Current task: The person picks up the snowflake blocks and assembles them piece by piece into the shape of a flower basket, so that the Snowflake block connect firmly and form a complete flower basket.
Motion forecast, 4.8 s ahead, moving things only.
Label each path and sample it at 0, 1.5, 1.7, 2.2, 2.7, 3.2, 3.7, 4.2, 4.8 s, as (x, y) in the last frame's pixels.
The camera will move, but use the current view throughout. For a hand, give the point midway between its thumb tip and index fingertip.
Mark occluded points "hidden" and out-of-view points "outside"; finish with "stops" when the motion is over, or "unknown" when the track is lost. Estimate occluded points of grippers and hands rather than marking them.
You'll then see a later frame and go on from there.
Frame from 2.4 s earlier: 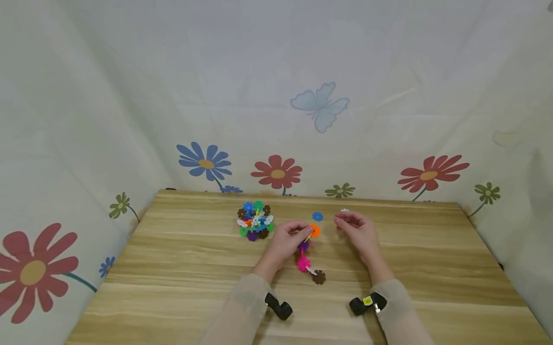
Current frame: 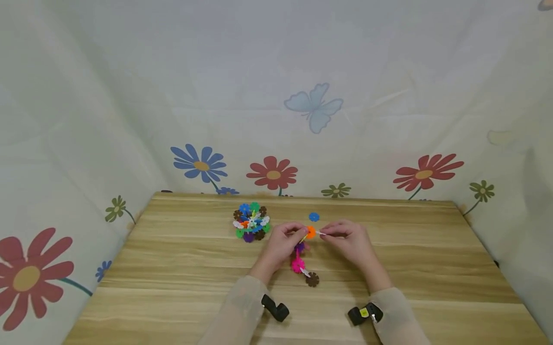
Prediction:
white snowflake block: (321, 233) (316, 231) (315, 231) (313, 228) stops
blue snowflake block: (314, 217) (314, 217) (314, 217) (314, 217) (313, 217) (315, 217) (321, 224) (329, 224) (319, 228)
right hand: (315, 233) (311, 230) (312, 229) (316, 219) (309, 213) (309, 216) (315, 221) (324, 221) (315, 224)

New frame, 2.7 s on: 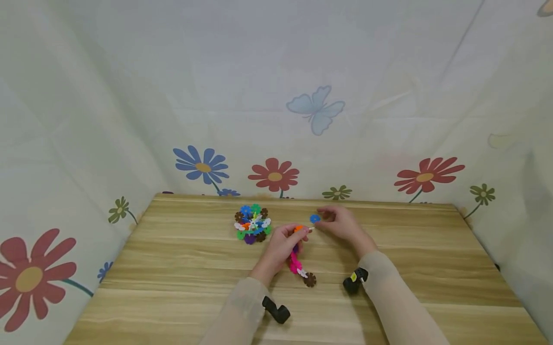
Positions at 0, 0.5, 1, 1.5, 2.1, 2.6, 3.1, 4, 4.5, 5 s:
white snowflake block: (311, 229) (311, 231) (311, 230) (311, 229) (311, 231) (311, 233) (312, 232) (313, 233) (314, 234) (320, 239)
blue snowflake block: (314, 218) (316, 219) (322, 226) (330, 226) (321, 230) (321, 231) (321, 230) (321, 231) (318, 232) (327, 240)
right hand: (310, 215) (310, 218) (316, 223) (325, 223) (316, 226) (316, 227) (316, 226) (316, 227) (314, 229) (319, 239)

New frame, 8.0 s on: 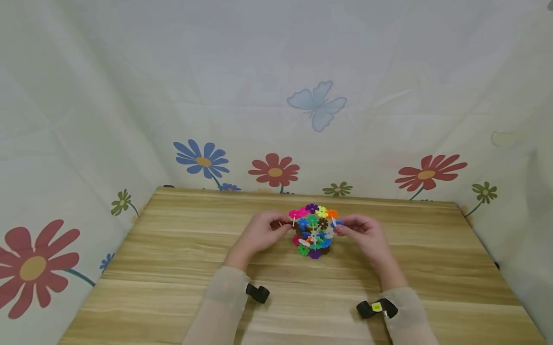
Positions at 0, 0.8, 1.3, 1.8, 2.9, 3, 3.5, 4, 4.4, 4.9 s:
right hand: (331, 223) (331, 225) (333, 226) (334, 227) (330, 232) (330, 232) (328, 233) stops

